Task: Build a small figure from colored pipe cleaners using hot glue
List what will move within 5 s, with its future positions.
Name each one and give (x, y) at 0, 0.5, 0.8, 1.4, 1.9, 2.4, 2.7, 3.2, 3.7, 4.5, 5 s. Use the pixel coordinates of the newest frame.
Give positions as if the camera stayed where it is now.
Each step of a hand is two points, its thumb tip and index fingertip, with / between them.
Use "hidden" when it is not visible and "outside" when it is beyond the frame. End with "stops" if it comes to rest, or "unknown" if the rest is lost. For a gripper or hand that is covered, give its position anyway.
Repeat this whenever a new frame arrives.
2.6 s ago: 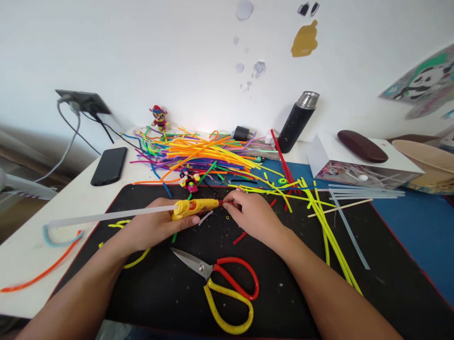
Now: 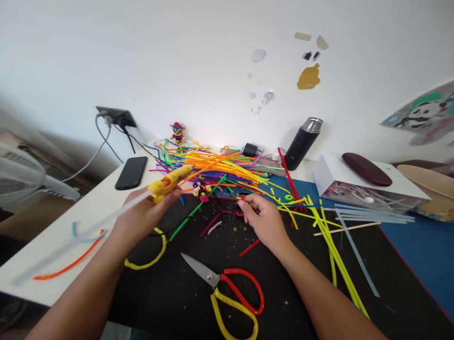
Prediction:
yellow hot glue gun: (175, 203) (154, 202) (157, 206) (155, 210) stops
small red pipe cleaner coil: (240, 198) (239, 198) (241, 197) (240, 198) (239, 200) (238, 201) (237, 201) (238, 200) (235, 204) stops
tiny yellow pipe cleaner ring: (235, 229) (235, 229) (235, 229) (235, 229) hidden hidden hidden hidden (235, 203) hidden hidden
right hand: (239, 201)/(240, 208) (238, 202)/(240, 210) (239, 201)/(240, 208) (238, 202)/(239, 209) (237, 203)/(238, 210) (236, 205)/(237, 212) (236, 206)/(237, 213) (235, 206)/(237, 213) (232, 209)/(231, 215) stops

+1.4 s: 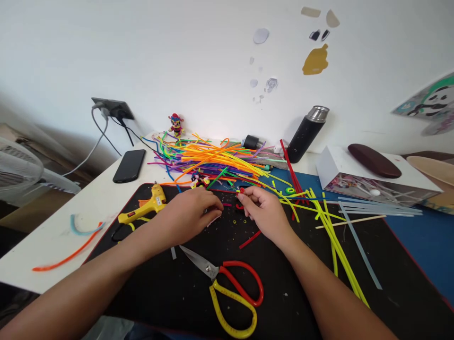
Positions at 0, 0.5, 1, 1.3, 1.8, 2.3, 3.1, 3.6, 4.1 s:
small red pipe cleaner coil: (240, 191) (240, 193) (238, 194) (237, 194) (238, 193) (234, 197) (233, 199) stops
tiny yellow pipe cleaner ring: (235, 222) hidden hidden hidden hidden (235, 196) hidden hidden hidden
left hand: (218, 210)/(220, 213) (230, 221)/(233, 224) (230, 221)/(233, 223) (231, 221)/(234, 221) (230, 209)/(228, 211) (235, 199)/(230, 200) (238, 200)/(228, 198) (237, 200)/(231, 200) (234, 200)/(229, 201)
right hand: (238, 195)/(239, 202) (237, 196)/(238, 203) (236, 198)/(237, 205) (235, 199)/(237, 206) (235, 199)/(237, 206) (232, 203)/(231, 208) (232, 204)/(230, 210) (231, 205)/(230, 211) (232, 203)/(229, 206)

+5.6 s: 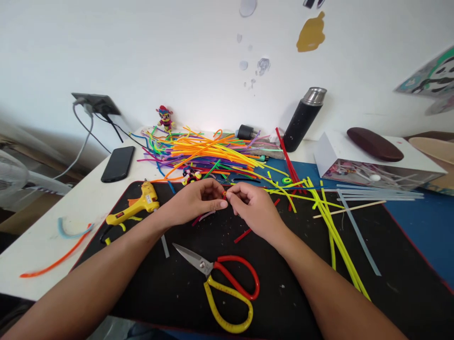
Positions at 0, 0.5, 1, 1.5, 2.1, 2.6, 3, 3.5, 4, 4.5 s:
small red pipe cleaner coil: (226, 195) (225, 190) (225, 193) (225, 194) (224, 195) (225, 193) (225, 193) (232, 210) (232, 210) (231, 204)
tiny yellow pipe cleaner ring: hidden (224, 189) hidden hidden hidden hidden hidden (232, 210) (232, 210) hidden
left hand: (230, 203)/(224, 198) (228, 196)/(218, 201) (230, 200)/(220, 206) (232, 197)/(221, 205) (229, 196)/(219, 205) (230, 195)/(220, 204) (229, 195)/(219, 205) (225, 210)/(227, 214) (226, 210)/(226, 213) (226, 205)/(228, 207)
right hand: (228, 195)/(226, 201) (227, 193)/(226, 198) (227, 193)/(225, 197) (226, 193)/(226, 199) (226, 193)/(226, 199) (226, 193)/(227, 196) (225, 192)/(228, 198) (234, 184)/(235, 189) stops

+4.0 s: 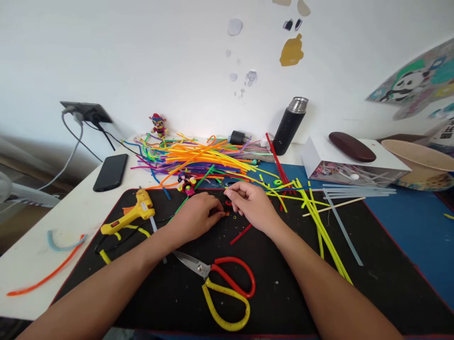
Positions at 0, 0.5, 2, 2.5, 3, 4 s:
small red pipe cleaner coil: (227, 213) (226, 207) (231, 207) (222, 196) stops
left hand: (221, 213)/(222, 216) (221, 209)/(223, 210) (227, 207)/(227, 211) (223, 195)/(218, 199) (223, 194)/(218, 198) (221, 197)/(217, 200)

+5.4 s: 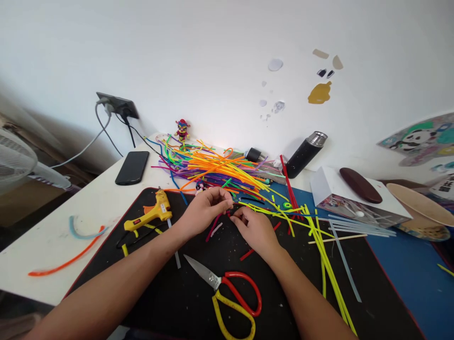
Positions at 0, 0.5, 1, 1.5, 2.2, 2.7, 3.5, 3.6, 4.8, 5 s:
short curved red pipe cleaner piece: hidden hidden hidden (245, 218) hidden hidden hidden hidden (237, 234) (238, 238)
left hand: (239, 202)/(230, 204) (241, 205)/(232, 209) (244, 211)/(237, 214) (241, 209)/(235, 211) (238, 214)/(239, 216) (243, 216)/(244, 216) (237, 236)/(237, 237) (237, 235)/(238, 235) (235, 235)/(233, 238) (234, 236)/(234, 238)
right hand: (233, 217)/(235, 220) (241, 211)/(239, 215) (241, 214)/(238, 217) (248, 208)/(247, 212) (260, 199)/(258, 204) (258, 202)/(255, 204) (251, 205)/(249, 209) (250, 206)/(248, 209) (240, 213)/(239, 217) (240, 213)/(238, 217)

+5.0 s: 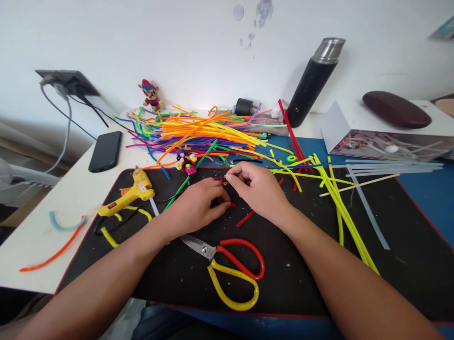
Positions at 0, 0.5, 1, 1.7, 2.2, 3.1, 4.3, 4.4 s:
short curved red pipe cleaner piece: (232, 205) (229, 206) (230, 207) (223, 204) (222, 197) (220, 184) stops
left hand: (227, 203)/(228, 206) (222, 196)/(225, 199) (227, 207)/(227, 207) (219, 197)/(225, 200) (225, 206)/(224, 205) (215, 192)/(217, 195) (220, 193)/(220, 190) (220, 194)/(219, 193)
right hand: (228, 176)/(227, 181) (227, 179)/(227, 182) (226, 182)/(226, 185) (227, 180)/(227, 183) (229, 180)/(228, 183) (224, 191)/(224, 195) (224, 182)/(224, 187) (225, 182)/(225, 187)

